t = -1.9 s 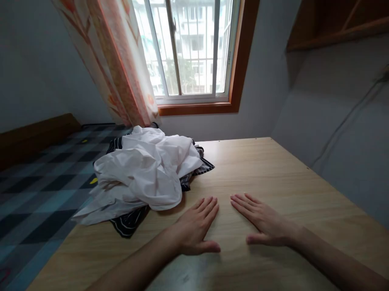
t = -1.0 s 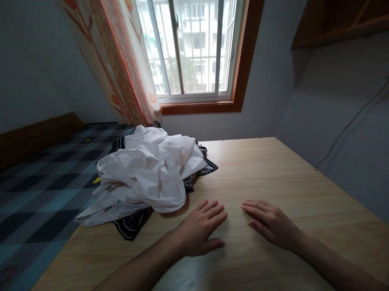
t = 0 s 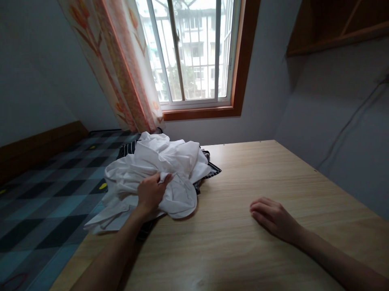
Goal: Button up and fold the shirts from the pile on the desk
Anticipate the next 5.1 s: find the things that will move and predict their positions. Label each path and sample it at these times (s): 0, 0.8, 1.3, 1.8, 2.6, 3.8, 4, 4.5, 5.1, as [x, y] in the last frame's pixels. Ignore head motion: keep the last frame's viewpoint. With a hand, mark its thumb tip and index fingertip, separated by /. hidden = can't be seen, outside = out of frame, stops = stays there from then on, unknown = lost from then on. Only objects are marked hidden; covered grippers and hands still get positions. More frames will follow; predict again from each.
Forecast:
white button-up shirt: [157, 176] [170, 184] [232, 170] [257, 184] [256, 183] [250, 188] [254, 186] [259, 186] [251, 165]
black shirt with white stripes: [126, 150] [126, 150] [126, 150] [126, 150] [146, 183] [140, 177] stops
grey striped shirt: [210, 168] [210, 168] [210, 168] [210, 168] [184, 173] [187, 160] stops
left hand: [170, 174]/[163, 186] [237, 193]/[234, 188] [194, 184]/[191, 185] [257, 200]/[259, 203] [147, 181]/[137, 179] [177, 166]/[172, 153] [198, 169]/[199, 160] [214, 164]/[210, 158] [210, 155]/[210, 153]
right hand: [255, 212]/[252, 215] [229, 183]/[223, 182] unknown

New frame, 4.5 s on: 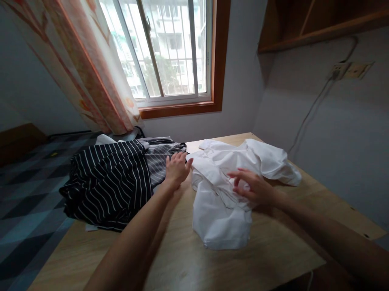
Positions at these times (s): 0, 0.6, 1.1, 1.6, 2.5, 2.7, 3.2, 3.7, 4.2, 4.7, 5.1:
white button-up shirt: [234, 178] [227, 159] [215, 168] [219, 169] [214, 165] [214, 165] [213, 170] [211, 189] [214, 179] [214, 174] [209, 164]
left hand: [193, 161]/[190, 155] [188, 152]/[188, 151] [139, 156]/[137, 155] [225, 196]/[217, 171] [175, 151]/[173, 158] [174, 152]/[172, 159] [191, 186]/[188, 183] [178, 135]/[177, 134] [212, 218]/[206, 188] [194, 184]/[199, 184] [167, 158]/[162, 151]
right hand: [236, 186]/[228, 174] [268, 153]/[264, 152] [253, 169]/[253, 164] [255, 165]/[251, 163] [249, 143]/[252, 138] [232, 186]/[231, 165] [256, 174]/[253, 178] [250, 132]/[249, 132] [225, 189]/[229, 171] [243, 163]/[241, 168] [253, 157]/[250, 149]

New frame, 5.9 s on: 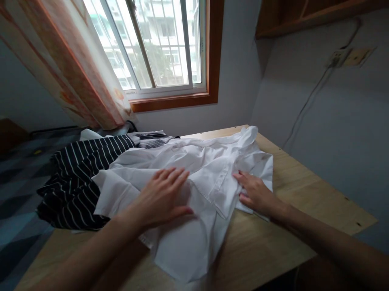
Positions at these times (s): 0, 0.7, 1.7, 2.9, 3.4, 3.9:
white button-up shirt: [198, 186] [208, 197] [200, 199] [198, 200] [194, 193] [195, 186]
left hand: [186, 198]/[187, 173] [245, 227]/[246, 212] [140, 126]/[131, 125] [165, 150]/[156, 153] [146, 142]/[144, 142] [165, 119]/[159, 111]

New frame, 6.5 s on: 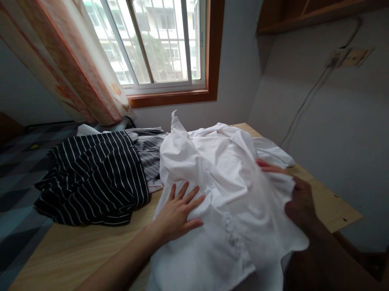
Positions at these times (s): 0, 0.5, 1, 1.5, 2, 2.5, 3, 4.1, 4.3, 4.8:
white button-up shirt: hidden [210, 197] [213, 192] [221, 187] [221, 188] [220, 181] [219, 179] [227, 179] [213, 186] [205, 191]

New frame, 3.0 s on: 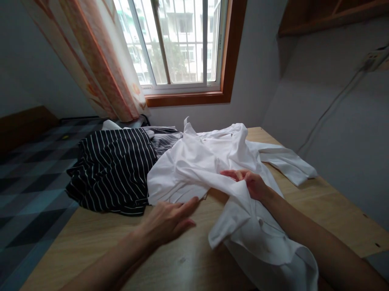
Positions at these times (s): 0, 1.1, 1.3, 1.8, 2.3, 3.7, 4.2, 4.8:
white button-up shirt: [231, 182] [240, 183] [225, 188] [216, 193] [219, 191] [219, 196] stops
right hand: [244, 184]/[245, 184] [246, 181]/[249, 181] [222, 208]/[214, 200] [229, 166]/[231, 156] [221, 148]/[216, 139] [244, 194]/[241, 182] [274, 173]/[270, 176] [271, 284]/[249, 239]

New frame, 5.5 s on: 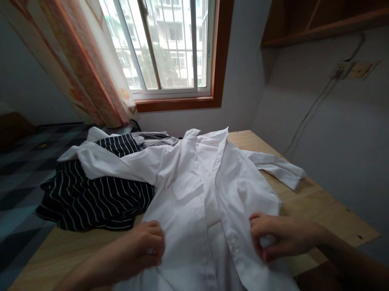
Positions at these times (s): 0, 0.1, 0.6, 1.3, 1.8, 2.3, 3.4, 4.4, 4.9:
left hand: [162, 257]/[155, 265] [173, 233]/[173, 233] [202, 161]/[195, 156] [197, 158]/[195, 149] [201, 162]/[192, 152] [205, 166]/[200, 157] [193, 145]/[195, 147] [195, 149]/[197, 150] [198, 150]/[199, 151]
right hand: [266, 260]/[265, 256] [246, 221]/[242, 217] [213, 157]/[208, 146] [204, 157]/[204, 149] [214, 151]/[217, 145] [206, 153]/[208, 153] [207, 146]/[206, 145] [203, 151]/[201, 150] [204, 150]/[199, 151]

